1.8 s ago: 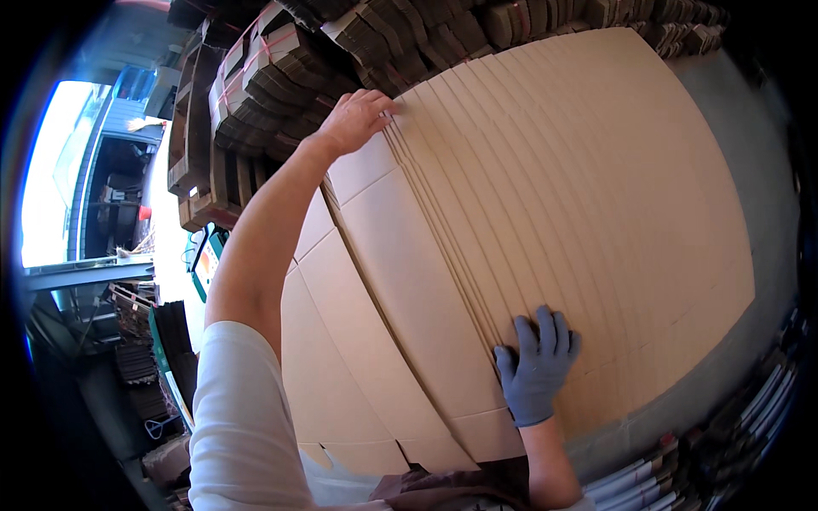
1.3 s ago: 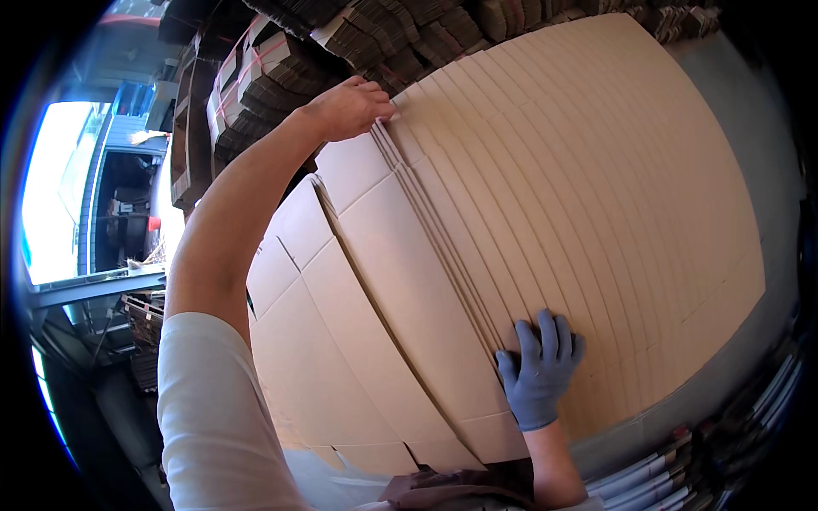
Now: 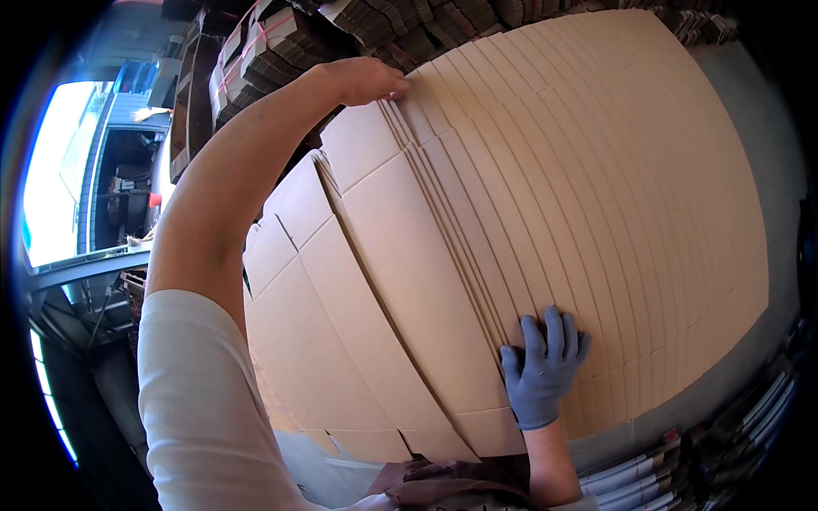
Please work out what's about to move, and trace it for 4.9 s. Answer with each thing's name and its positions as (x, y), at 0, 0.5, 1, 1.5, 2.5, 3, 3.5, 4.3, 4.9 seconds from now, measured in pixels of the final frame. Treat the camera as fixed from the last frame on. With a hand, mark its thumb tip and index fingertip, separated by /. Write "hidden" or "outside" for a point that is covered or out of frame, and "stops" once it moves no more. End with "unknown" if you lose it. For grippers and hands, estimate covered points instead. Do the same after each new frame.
small stack of flat cardboard sheets: (415, 268) (431, 304) (444, 351) (447, 355) (452, 355) (439, 348) (431, 307) (409, 285) (413, 281)
left hand: (387, 96)/(390, 95) (467, 240)/(474, 228) (489, 307)/(487, 296) (488, 307)/(485, 293) (484, 307)/(481, 292) (483, 330)/(481, 318) (486, 334)/(487, 318) (399, 130)/(389, 104) (367, 106)/(358, 105)
right hand: (507, 347)/(530, 320) (513, 342)/(532, 316) (532, 412)/(537, 405) (525, 412)/(531, 407) (527, 404)/(534, 396) (525, 386)/(541, 363) (527, 387)/(546, 361) (509, 346)/(522, 317) (510, 347)/(522, 320)

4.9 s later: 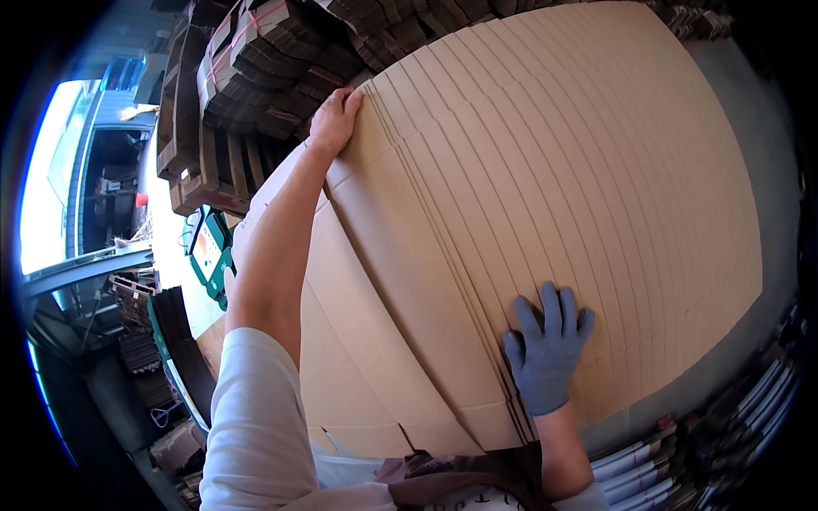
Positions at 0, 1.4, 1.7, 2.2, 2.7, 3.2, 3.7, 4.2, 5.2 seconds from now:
small stack of flat cardboard sheets: (409, 268) (437, 322) (436, 322) (428, 306) (421, 289) (423, 290) (420, 291) (418, 293) (415, 286)
left hand: (360, 92)/(351, 91) (498, 381)/(504, 364) (494, 378)/(503, 364) (493, 371)/(499, 356) (479, 361)/(481, 341) (478, 363)/(479, 343) (474, 363)/(474, 341) (472, 359)/(470, 337) (465, 353)/(461, 339)
right hand: (513, 332)/(525, 304) (526, 373)/(546, 341) (527, 371)/(545, 339) (509, 370)/(536, 336) unknown

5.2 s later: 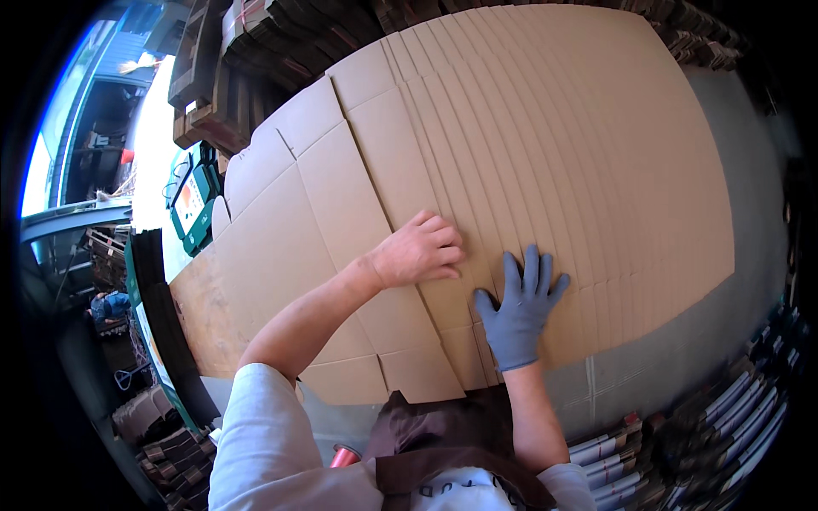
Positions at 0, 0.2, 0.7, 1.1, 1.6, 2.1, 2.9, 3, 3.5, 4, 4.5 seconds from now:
flat die-cut cardboard sheet: (320, 255) (320, 255) (320, 255) (320, 255) (330, 248) (322, 251) (324, 239) stops
small stack of flat cardboard sheets: (412, 211) (413, 210) (413, 210) (428, 215) stops
left hand: (455, 278)/(453, 262) (450, 279)/(448, 263) (452, 279)/(449, 263) (452, 268)/(452, 250) (264, 318)/(251, 324) (243, 315)/(247, 323) (237, 294)/(239, 298) (237, 294)/(239, 298) (336, 296)/(338, 282) (426, 324)/(454, 300) (425, 325)/(453, 298)
right hand: (484, 294)/(510, 259) (483, 294)/(510, 260) (490, 294)/(516, 261) (469, 352)/(481, 345) (461, 359)/(473, 354) (446, 365)/(452, 364) (461, 351)/(469, 353) (461, 351)/(469, 353) (466, 352)/(479, 353) (487, 358)/(497, 358) (490, 355)/(496, 357)

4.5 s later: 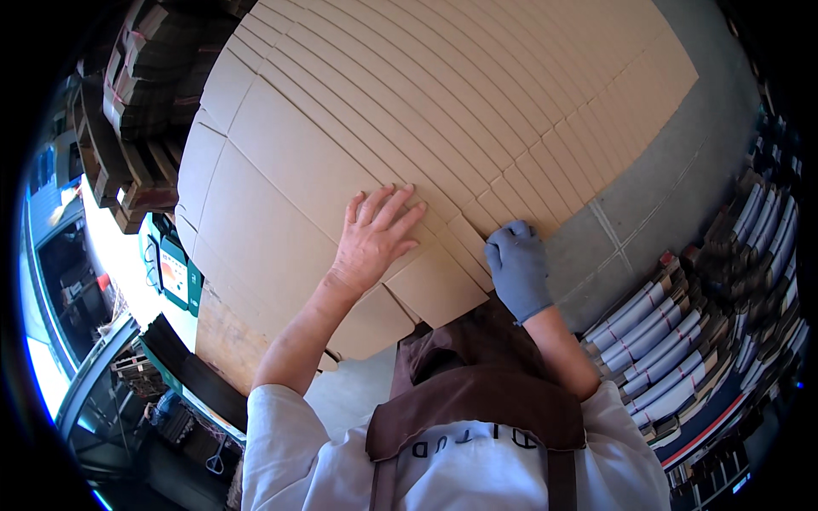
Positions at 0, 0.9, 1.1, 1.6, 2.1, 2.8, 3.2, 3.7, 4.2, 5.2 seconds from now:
right hand: (488, 246)/(495, 245) (475, 261)/(487, 259) (477, 257)/(484, 257) (477, 255)/(485, 253) (463, 252)/(479, 248) (484, 291)/(484, 305) (484, 294)/(480, 310) (485, 298)/(482, 314) (485, 299)/(481, 316) (479, 297)/(476, 315)

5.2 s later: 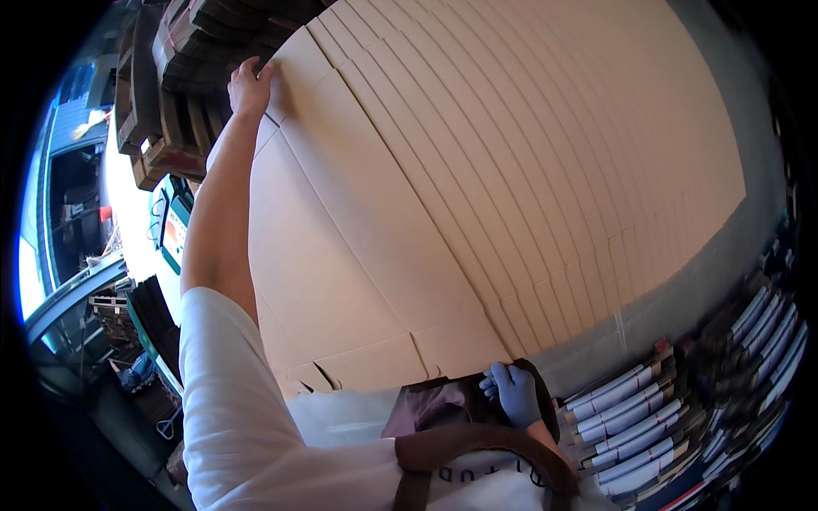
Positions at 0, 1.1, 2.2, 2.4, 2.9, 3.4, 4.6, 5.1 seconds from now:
flat die-cut cardboard sheet: (320, 243) (330, 270) stops
wooden-handled glue brush: hidden hidden (499, 197) (499, 197) (499, 197) (471, 181) (587, 321) (593, 318)
clear plastic wrap: hidden hidden hidden hidden (548, 215) (548, 215) (548, 215) (547, 232)
left hand: (279, 62)/(264, 61) (428, 244)/(417, 184) (567, 378)/(562, 373) (549, 355)/(541, 352) (508, 264)/(503, 263) (465, 180)/(461, 178) (526, 220)/(526, 219) (506, 179)/(509, 177)
right hand: (496, 363)/(488, 379) (497, 353)/(491, 366) (614, 375)/(609, 373) (607, 374)/(602, 373) (563, 313)/(562, 313) (493, 223)/(491, 220) (581, 339)/(578, 343) (587, 333)/(585, 339)

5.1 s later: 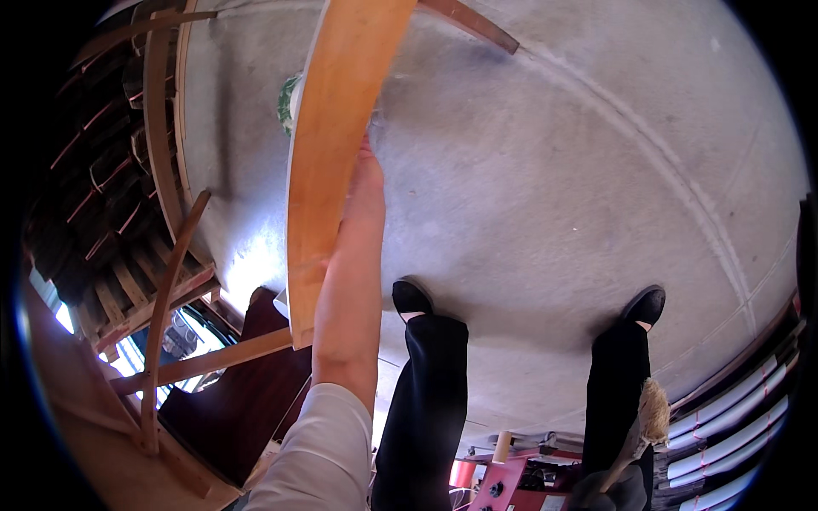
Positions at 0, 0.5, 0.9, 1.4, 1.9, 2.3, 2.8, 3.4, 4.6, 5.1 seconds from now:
green bowl of white glue: (302, 105) (468, 199) hidden hidden hidden hidden hidden hidden hidden hidden
wooden-handled glue brush: (640, 434) (619, 416) hidden hidden hidden hidden hidden hidden hidden hidden
clear plastic wrap: (417, 210) (468, 236) hidden hidden hidden hidden hidden hidden hidden hidden
left hand: (327, 130)/(336, 119) (457, 230)/(454, 216) outside unknown
right hand: (596, 497)/(601, 489) (639, 455)/(636, 443) unknown

